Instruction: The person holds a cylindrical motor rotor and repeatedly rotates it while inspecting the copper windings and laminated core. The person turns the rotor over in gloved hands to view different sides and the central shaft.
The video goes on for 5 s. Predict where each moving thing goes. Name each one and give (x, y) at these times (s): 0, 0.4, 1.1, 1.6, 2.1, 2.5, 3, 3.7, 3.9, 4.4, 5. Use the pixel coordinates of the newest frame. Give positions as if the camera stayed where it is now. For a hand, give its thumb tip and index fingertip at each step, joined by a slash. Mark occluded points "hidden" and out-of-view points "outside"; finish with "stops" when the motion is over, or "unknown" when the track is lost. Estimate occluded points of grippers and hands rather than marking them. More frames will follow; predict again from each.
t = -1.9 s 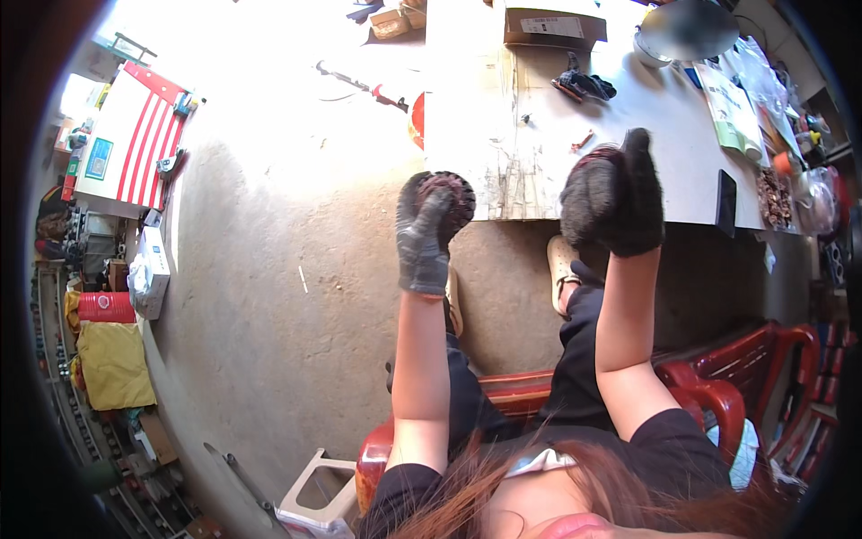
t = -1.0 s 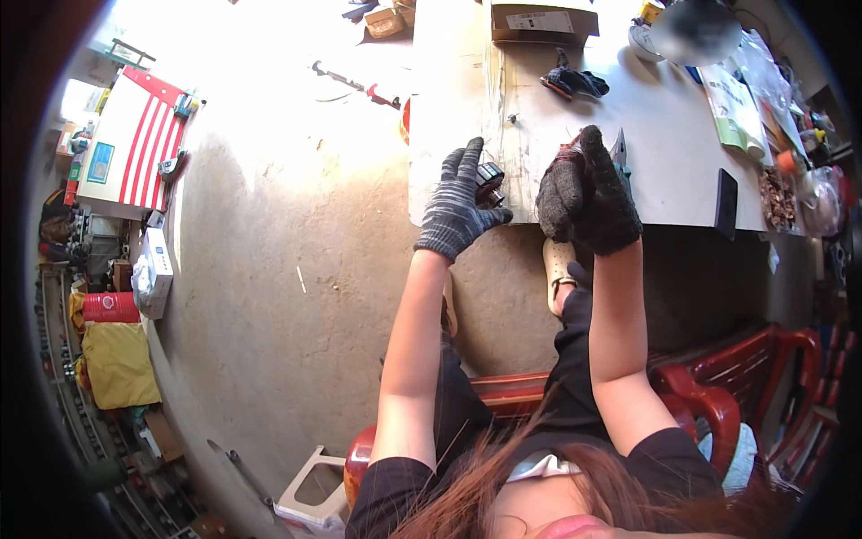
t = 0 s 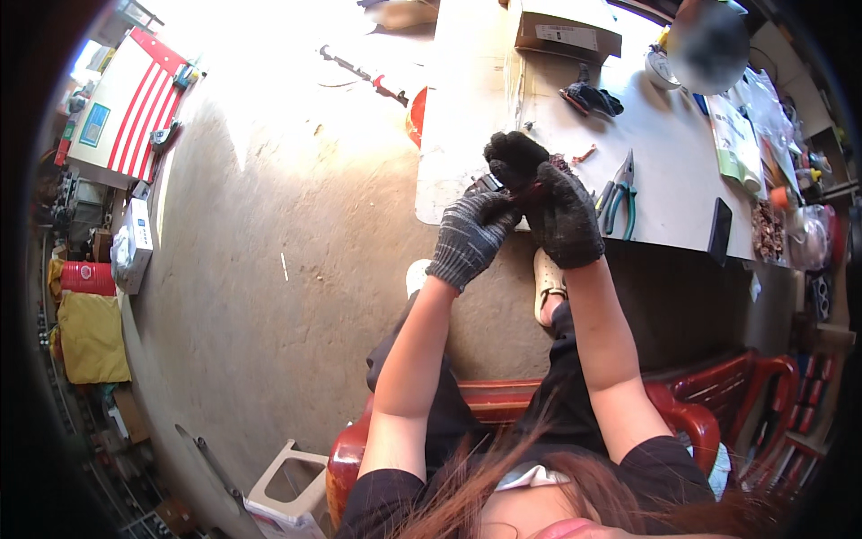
coil of copper wire: (536, 182) (546, 181) (546, 187) (544, 186) (531, 194) (531, 188) (532, 202) (538, 194) (539, 180) (586, 181) (583, 160)
left hand: (513, 215)/(515, 201) (523, 239)/(527, 206) (526, 226)/(520, 207) (514, 235)/(518, 215) (520, 239)/(513, 212) (522, 234)/(510, 180) (532, 299)/(519, 174) (525, 258)/(515, 204) (527, 238)/(514, 203) (488, 206)/(465, 171) (470, 183)/(481, 173)
right hand: (548, 163)/(508, 140) (571, 157)/(532, 129) (582, 167)/(540, 135) (586, 163)/(548, 129) (573, 172)/(535, 139) (566, 179)/(527, 144) (563, 217)/(512, 215) (524, 216)/(494, 184) (548, 185)/(505, 159) (599, 152)/(588, 138) (565, 153)/(551, 142)

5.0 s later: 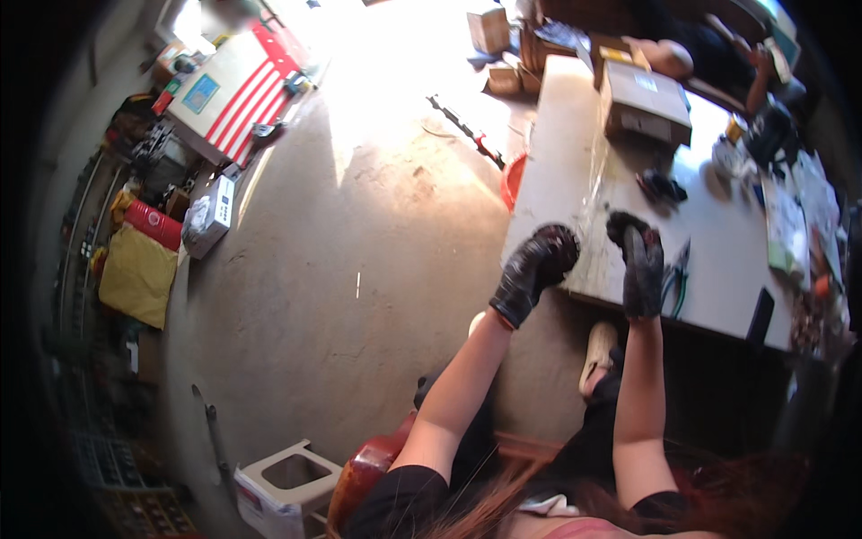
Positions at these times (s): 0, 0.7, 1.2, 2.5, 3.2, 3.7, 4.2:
motor rotor with copper windings: (556, 248) (546, 254) (522, 273) (303, 505) stops
coil of copper wire: (644, 236) (617, 260) (410, 373) outside (345, 500) (333, 496) (336, 495)
left hand: (548, 243)/(559, 236) (541, 255)/(551, 245) (508, 253)/(532, 248) (289, 496)/(305, 471) (318, 519)/(298, 487) (316, 520)/(301, 488) (326, 522)/(304, 490)
right hand: (630, 228)/(620, 217) (595, 271)/(592, 246) (528, 356)/(518, 329) outside (334, 507)/(324, 496) (323, 510)/(312, 490) (327, 505)/(315, 496)

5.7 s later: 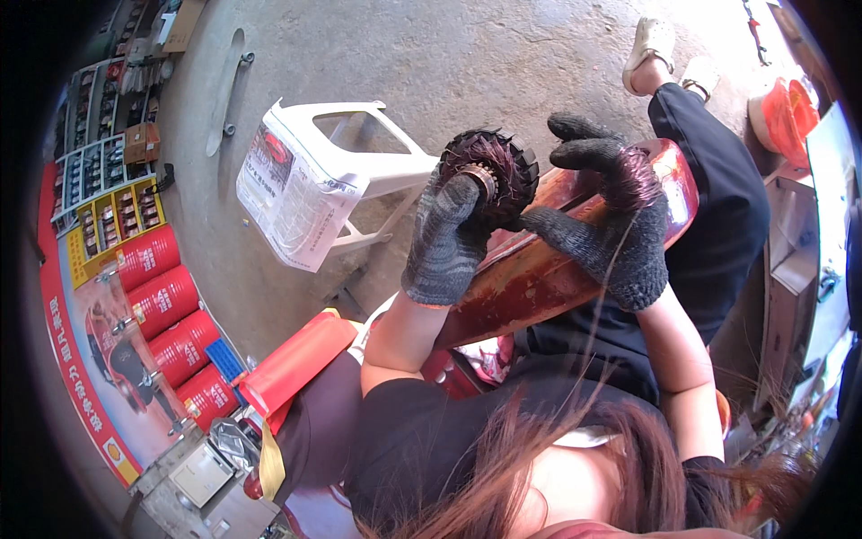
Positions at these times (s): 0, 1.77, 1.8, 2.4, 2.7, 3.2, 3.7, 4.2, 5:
motor rotor with copper windings: (489, 172) (493, 182) (489, 181) (507, 194) (507, 192) (510, 192) (493, 179) (495, 177) (486, 163)
coil of copper wire: (633, 178) (613, 205) (612, 205) (642, 181) (677, 162) (646, 176) (639, 183) (639, 184) (587, 160)
left hand: (469, 171)/(493, 141) (507, 201)/(494, 151) (506, 199)/(495, 152) (516, 213)/(502, 154) (519, 218)/(497, 152) (526, 224)/(495, 154) (494, 187)/(491, 141) (492, 188)/(494, 143) (414, 166)/(482, 141)
right hand: (533, 217)/(565, 158) (533, 214)/(519, 196) (531, 215)/(515, 198) (581, 181)/(580, 159) (608, 159)/(609, 132) (575, 184)/(577, 165) (548, 217)/(569, 177) (554, 197)/(558, 173) (516, 218)/(534, 149)

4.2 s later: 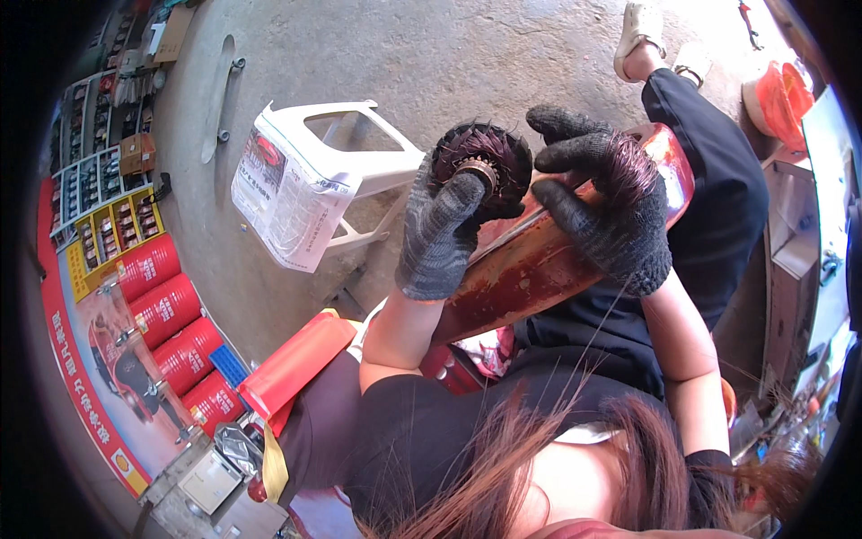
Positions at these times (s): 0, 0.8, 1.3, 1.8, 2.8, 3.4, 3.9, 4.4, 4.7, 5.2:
motor rotor with copper windings: (482, 167) (473, 154) (484, 170) (482, 169) (474, 163) (480, 166) (462, 154) (470, 168) (471, 163) (449, 155)
coil of copper wire: (629, 167) (576, 146) (591, 161) (592, 153) (607, 151) (600, 154) (611, 155) (625, 156) (632, 150) (591, 157)
left hand: (479, 178)/(482, 133) (400, 161)/(469, 133) (447, 212)/(469, 133) (470, 221)/(480, 137) (488, 222)/(444, 129) (486, 225)/(467, 131) (443, 179)/(463, 127) (413, 175)/(471, 138) (433, 179)/(481, 137) (415, 167)/(446, 126)
right hand: (542, 185)/(545, 159) (506, 208)/(521, 138) (519, 228)/(516, 145) (522, 214)/(523, 146) (526, 198)/(533, 130) (518, 217)/(525, 136) (522, 193)/(525, 147) (542, 177)/(542, 152) (551, 158)/(551, 133) (497, 214)/(519, 178)

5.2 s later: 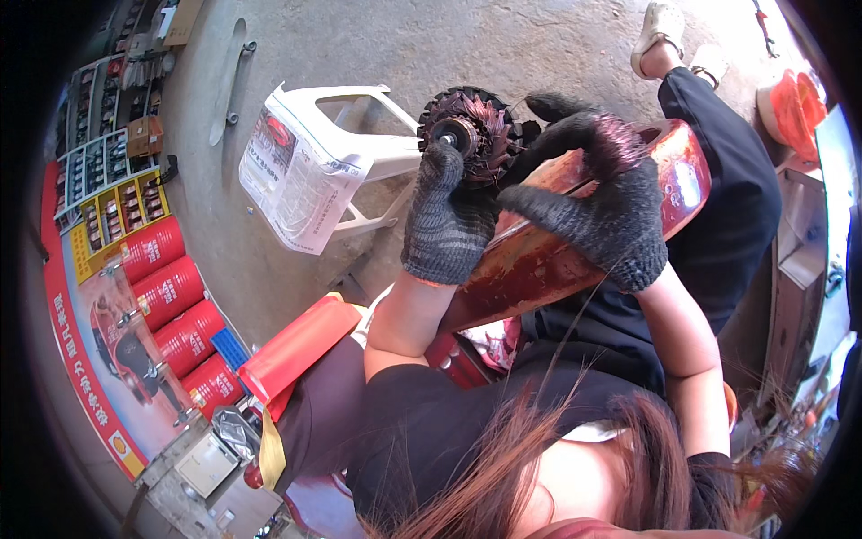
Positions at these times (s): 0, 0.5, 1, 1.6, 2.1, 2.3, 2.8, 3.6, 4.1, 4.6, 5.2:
motor rotor with copper windings: (469, 136) (466, 134) (475, 144) (456, 135) (458, 136) (465, 133) (477, 133) (484, 128) (485, 134) (482, 135) (479, 145)
coil of copper wire: (616, 146) (603, 149) (620, 145) (642, 159) (597, 153) (606, 145) (617, 141) (627, 138) (646, 141) (630, 166) (613, 190)
left hand: (435, 146)/(465, 108) (406, 129)/(459, 105) (416, 134)/(461, 109) (385, 139)/(458, 102) (379, 139)/(452, 104) (389, 139)/(455, 101) (391, 155)/(450, 100) (429, 135)/(453, 90) (439, 139)/(446, 89) (471, 174)/(442, 96) (500, 167)/(457, 109)
right hand: (518, 198)/(542, 162) (534, 176)/(540, 159) (543, 159)/(551, 140) (529, 160)/(574, 129) (523, 170)/(529, 152) (530, 159)/(536, 140) (543, 153)/(549, 134) (553, 145)/(560, 129) (567, 148)/(574, 109) (532, 179)/(543, 142) (522, 191)/(517, 178)

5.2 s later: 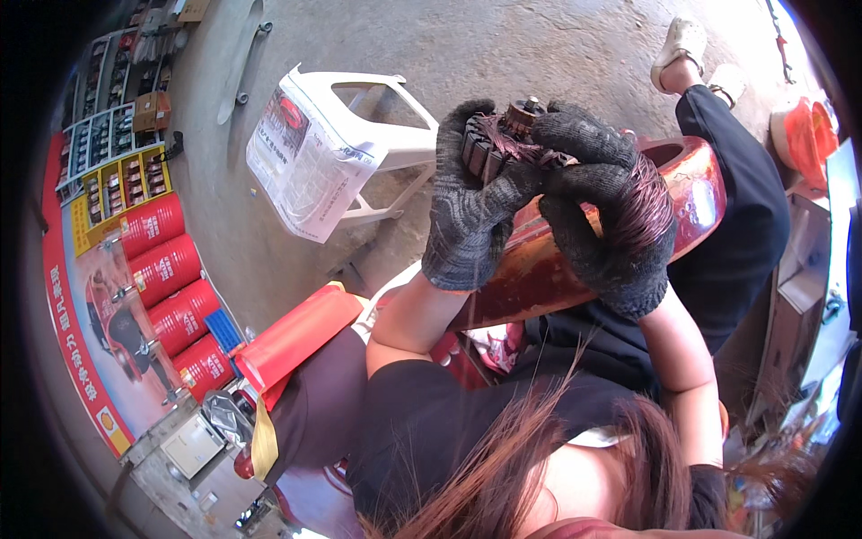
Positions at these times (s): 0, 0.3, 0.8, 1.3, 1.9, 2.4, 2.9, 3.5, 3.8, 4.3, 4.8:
motor rotor with copper windings: (509, 144) (496, 145) (522, 150) (526, 171) (500, 179) (503, 179) (465, 135) (517, 146) (519, 146) (522, 167) (532, 183)
coil of copper wire: (642, 203) (635, 195) (656, 154) (673, 171) (679, 188) (664, 203) (689, 180) (639, 164) (640, 165) (655, 171) (662, 181)
left hand: (528, 169)/(486, 105) (519, 168)/(473, 107) (510, 166)/(500, 109) (494, 172)/(517, 121) (402, 154)/(495, 115) (403, 158)/(493, 121) (408, 123)/(493, 109) (452, 134)/(509, 119) (460, 136)/(507, 121) (495, 177)/(487, 116) (554, 238)/(495, 134)
right hand: (551, 196)/(550, 182) (549, 195)/(553, 174) (590, 163)/(583, 134) (607, 154)/(604, 130) (582, 204)/(596, 150) (572, 221)/(571, 196) (608, 173)/(611, 148) (552, 183)/(568, 123) (556, 183)/(570, 127) (564, 209)/(578, 132) (576, 231)/(591, 128)

